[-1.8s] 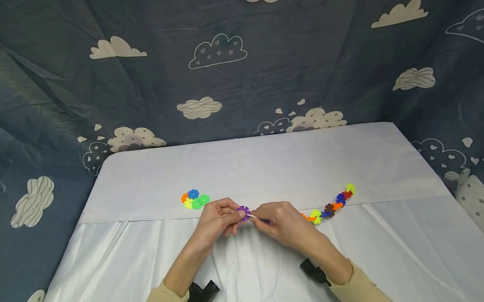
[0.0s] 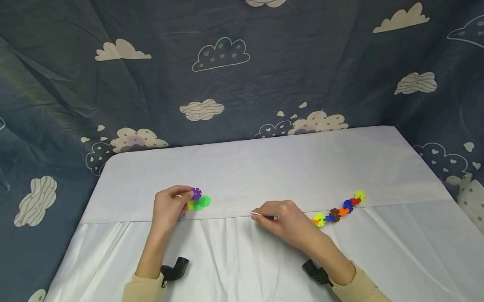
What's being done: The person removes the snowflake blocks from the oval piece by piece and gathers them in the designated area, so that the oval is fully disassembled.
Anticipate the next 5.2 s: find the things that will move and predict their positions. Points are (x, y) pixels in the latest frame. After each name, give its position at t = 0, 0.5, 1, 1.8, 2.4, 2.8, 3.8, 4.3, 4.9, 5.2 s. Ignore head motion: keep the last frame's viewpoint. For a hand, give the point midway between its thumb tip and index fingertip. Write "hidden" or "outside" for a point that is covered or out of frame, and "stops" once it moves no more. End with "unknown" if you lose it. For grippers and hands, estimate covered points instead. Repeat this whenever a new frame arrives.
white snowflake block: (256, 213) (255, 213) (255, 208) (250, 218) (249, 218) (250, 221) (248, 220) (247, 220) (245, 218) (244, 216)
light blue snowflake block: (270, 217) (270, 217) (267, 217) (261, 216) (259, 218) stops
left hand: (201, 192) (195, 196) (206, 193) (258, 219) (257, 219) (257, 221) (254, 220) (253, 220) stops
right hand: (259, 216) (259, 217) (261, 214) (258, 221) stops

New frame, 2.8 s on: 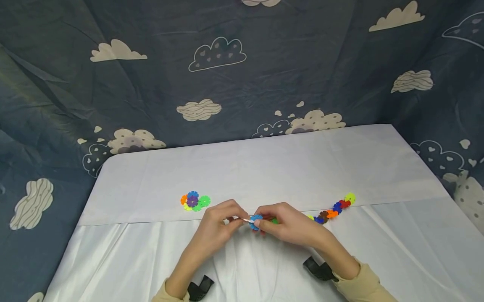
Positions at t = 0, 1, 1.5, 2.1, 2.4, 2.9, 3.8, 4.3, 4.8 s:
white snowflake block: (247, 221) (246, 220) (245, 220) (243, 218) (241, 216) (225, 200) (205, 208) stops
left hand: (255, 220) (252, 220) (251, 219) (251, 217) (251, 216) (232, 201) (211, 202) (233, 206) (253, 217)
right hand: (260, 225) (260, 225) (258, 224) (259, 223) (258, 223) (260, 219) (259, 219) (259, 215) (256, 215)

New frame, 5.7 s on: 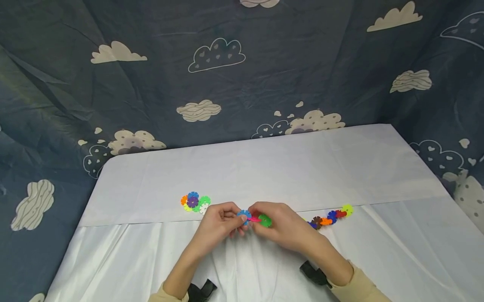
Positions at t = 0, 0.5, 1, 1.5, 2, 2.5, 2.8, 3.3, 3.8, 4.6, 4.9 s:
light blue snowflake block: (244, 217) (243, 216) (241, 215) (241, 213) (234, 208) (205, 205) (196, 209) (190, 212) stops
left hand: (253, 218) (252, 218) (251, 217) (251, 215) (240, 209) (211, 201) (203, 204) (197, 205) (214, 205) (253, 221) (254, 222)

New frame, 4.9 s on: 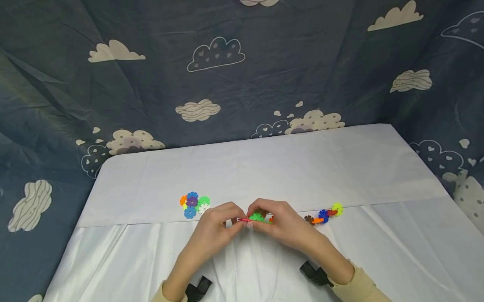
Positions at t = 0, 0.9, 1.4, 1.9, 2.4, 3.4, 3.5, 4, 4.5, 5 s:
pink snowflake block: (244, 220) (242, 218) (238, 211) (221, 204) (213, 212) stops
left hand: (254, 222) (250, 221) (247, 212) (225, 203) (217, 209) (237, 210) (244, 213) (254, 218) (253, 220) (257, 223)

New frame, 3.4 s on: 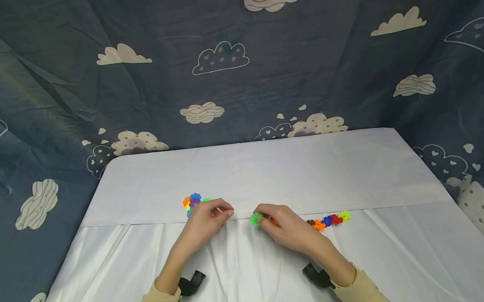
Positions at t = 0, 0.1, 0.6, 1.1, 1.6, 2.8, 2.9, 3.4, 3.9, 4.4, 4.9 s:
green snowflake block: (256, 219) (254, 219) (253, 220) (253, 221) (250, 222) (247, 219) (247, 218) (245, 218) (245, 217) (244, 215) (237, 208)
left hand: (240, 212) (247, 214) (256, 220) (256, 222) (260, 225) (256, 221) (255, 221) (254, 220) (254, 219) (254, 216) (245, 209)

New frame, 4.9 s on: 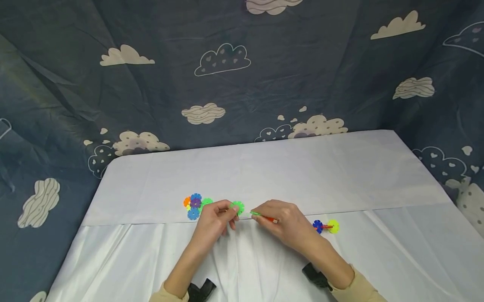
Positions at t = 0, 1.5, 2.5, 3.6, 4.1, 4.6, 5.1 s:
green snowflake block: (237, 208) (200, 218) stops
green snowflake block: (256, 214) (253, 213) (249, 220) stops
left hand: (245, 209) (209, 210) (255, 224) stops
right hand: (259, 215) (258, 216) (259, 224) (261, 226) (261, 228) (262, 227) (264, 223)

